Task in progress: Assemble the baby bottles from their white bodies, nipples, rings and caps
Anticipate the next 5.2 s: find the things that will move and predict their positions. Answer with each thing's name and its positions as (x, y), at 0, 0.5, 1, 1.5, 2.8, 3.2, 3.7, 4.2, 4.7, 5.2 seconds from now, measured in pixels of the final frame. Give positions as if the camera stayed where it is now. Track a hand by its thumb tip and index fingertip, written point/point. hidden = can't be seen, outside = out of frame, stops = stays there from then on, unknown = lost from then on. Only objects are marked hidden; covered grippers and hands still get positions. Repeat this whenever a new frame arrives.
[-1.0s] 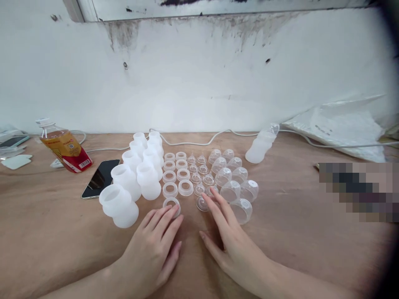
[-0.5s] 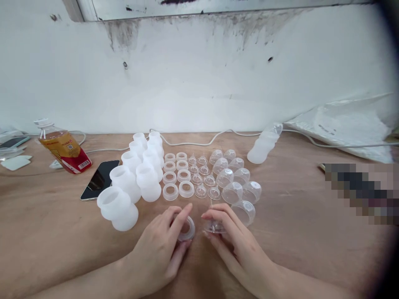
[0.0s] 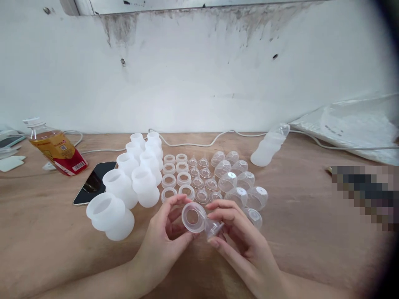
translucent screw ring: (194, 217) (191, 217) (198, 221) (199, 231) (195, 226) (201, 232) (199, 231) (197, 225) (196, 230) (196, 235)
clear silicone nipple: (212, 227) (208, 225) (198, 220) (200, 233) (193, 217) (201, 232) (199, 232) (197, 225) (194, 218) (194, 221)
left hand: (197, 229)/(191, 202) (195, 227)/(196, 206) (197, 230)/(202, 210) (197, 230)/(198, 227) (193, 230)/(183, 231) (204, 230)/(192, 234) (197, 227)/(189, 236) (194, 218)/(191, 227) (185, 230)/(184, 231) (179, 235)/(183, 237)
right hand: (214, 234)/(211, 221) (208, 234)/(203, 213) (199, 222)/(198, 201) (206, 224)/(195, 223) (206, 229)/(201, 226) (203, 226)/(201, 226) (202, 227)/(201, 229) (200, 224)/(200, 224) (205, 232)/(200, 229) (208, 235)/(200, 233)

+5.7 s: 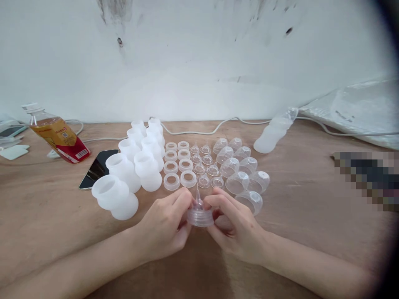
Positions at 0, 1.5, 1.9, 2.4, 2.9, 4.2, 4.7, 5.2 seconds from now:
translucent screw ring: (201, 217) (200, 209) (202, 205) (197, 209) (196, 207) (214, 196) (218, 188) (213, 202)
clear silicone nipple: (199, 203) (197, 199) (202, 203) (197, 207) (197, 196) (218, 192) (227, 184) (224, 198)
white bottle body: (116, 198) (116, 198) (116, 198) (116, 198) (116, 198) (177, 202) (176, 206) (176, 218)
left hand: (184, 218)/(189, 218) (196, 189)/(198, 198) (206, 213)/(203, 196) (192, 208)/(191, 209) (184, 206)/(190, 205) (175, 221)/(173, 203) (168, 223)/(171, 202) (169, 205)/(178, 214)
right hand: (213, 220)/(205, 215) (196, 208)/(198, 199) (208, 200)/(198, 196) (205, 211)/(193, 205) (201, 216)/(201, 179) (224, 195)/(210, 191) (231, 189)/(216, 178) (218, 211)/(212, 192)

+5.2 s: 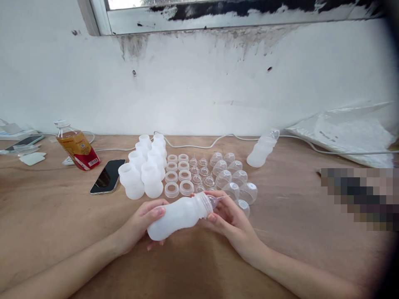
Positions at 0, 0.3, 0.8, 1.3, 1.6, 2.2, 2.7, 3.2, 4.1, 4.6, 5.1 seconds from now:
translucent screw ring: (204, 204) (204, 202) (203, 203) (202, 204) (202, 205) (206, 204) (206, 205) (206, 206) (207, 214) (206, 219) (205, 217)
clear silicone nipple: (213, 201) (212, 200) (212, 201) (211, 203) (212, 204) (215, 204) (215, 205) (216, 206) (218, 213) stops
white bottle body: (175, 217) (175, 212) (175, 212) (173, 211) (173, 210) (178, 209) (177, 208) (177, 209) (177, 218) (178, 225) (177, 223)
left hand: (169, 206)/(176, 216) (172, 225)/(173, 204) (172, 226)/(170, 201) (172, 224)/(169, 199) (173, 217)/(167, 200) (166, 218)/(169, 192) (168, 224)/(167, 190) (171, 225)/(171, 196) (173, 231)/(176, 203) (174, 226)/(181, 213) (175, 226)/(182, 214)
right hand: (208, 211)/(204, 197) (206, 208)/(202, 187) (205, 208)/(201, 192) (205, 212)/(201, 192) (204, 213)/(200, 194) (206, 206)/(198, 193) (205, 209)/(200, 193) (204, 211)/(200, 194) (204, 223)/(201, 201) (203, 234)/(199, 206) (203, 230)/(199, 205)

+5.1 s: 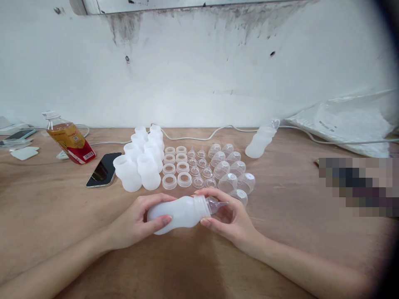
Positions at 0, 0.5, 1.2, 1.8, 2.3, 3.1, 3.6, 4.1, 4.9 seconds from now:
translucent screw ring: (203, 208) (202, 202) (195, 189) (187, 182) (188, 185) (201, 201) (200, 201) (200, 204) (198, 213)
clear silicone nipple: (214, 205) (213, 201) (204, 184) (194, 175) (196, 178) (212, 198) (211, 196) (211, 200) (210, 209)
white bottle body: (174, 214) (175, 206) (171, 201) (165, 205) (167, 206) (173, 213) (173, 214) (174, 216) (171, 223)
clear dome cap: (239, 197) (239, 197) (239, 197) (216, 187) (214, 189) (216, 197) (213, 195) (213, 199) (214, 209)
left hand: (173, 217)/(180, 205) (171, 213)/(177, 194) (171, 212)/(168, 189) (169, 206)/(170, 192) (171, 207)/(172, 194) (178, 225)/(181, 201) (177, 224)/(180, 200) (175, 225)/(179, 202) (172, 235)/(179, 205)
right hand: (200, 220)/(196, 196) (199, 211)/(197, 192) (217, 213)/(220, 175) (230, 182)/(218, 176) (226, 186)/(218, 179) (218, 205)/(214, 184) (216, 204)/(213, 175) (214, 210)/(209, 187) (214, 225)/(208, 193)

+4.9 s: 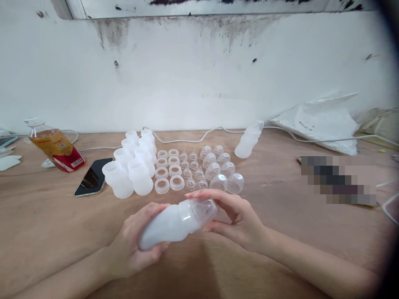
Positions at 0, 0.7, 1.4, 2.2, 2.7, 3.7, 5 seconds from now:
translucent screw ring: (189, 216) (284, 132) (266, 138) (264, 141) stops
clear silicone nipple: (200, 212) (292, 123) (272, 132) (268, 136) stops
white bottle body: (163, 228) (273, 147) (257, 153) (252, 155) stops
clear dome cap: (203, 211) (295, 122) (274, 131) (269, 135) stops
translucent screw ring: (177, 183) (177, 183) (177, 183) (177, 183) (177, 183) (177, 183) (178, 201)
clear silicone nipple: (203, 184) (203, 184) (203, 184) (203, 184) (203, 184) (203, 184) (196, 205)
left hand: (164, 240)/(170, 209) (171, 246)/(184, 224) (169, 242)/(183, 223) (170, 250)/(183, 211) unknown
right hand: (204, 227)/(196, 196) (280, 124)/(291, 113) (260, 133)/(272, 127) (196, 243)/(181, 209) unknown

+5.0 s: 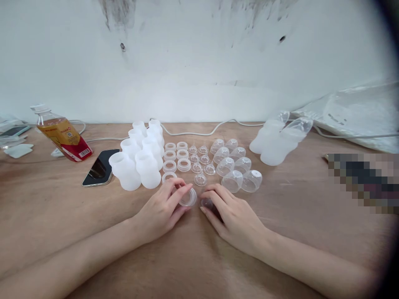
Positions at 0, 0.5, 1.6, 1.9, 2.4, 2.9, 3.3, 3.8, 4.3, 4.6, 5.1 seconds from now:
translucent screw ring: (188, 197) (189, 200) (193, 205) (193, 205) (196, 196) (197, 202) (192, 194) (194, 204) (195, 209) (193, 205) (194, 210)
clear silicone nipple: (208, 202) (210, 196) (199, 206) (197, 206) (197, 196) (197, 201) (194, 185) (193, 194) (194, 201) (192, 198) (194, 206)
left hand: (185, 204)/(195, 187) (185, 210)/(193, 190) (191, 217)/(194, 197) (192, 216)/(193, 196) (193, 198)/(193, 188) (190, 200)/(191, 200) (191, 199)/(187, 194) (187, 205)/(186, 206) (192, 198)/(198, 202) (189, 193)/(194, 197) (197, 209)/(195, 200)
right hand: (207, 206)/(201, 201) (208, 198)/(199, 191) (202, 218)/(192, 196) (204, 209)/(195, 187) (196, 191)/(193, 189) (199, 198)/(197, 200) (199, 201)/(193, 193) (201, 206)/(199, 205) (209, 206)/(197, 207) (203, 203)/(197, 204) (201, 208)/(194, 207)

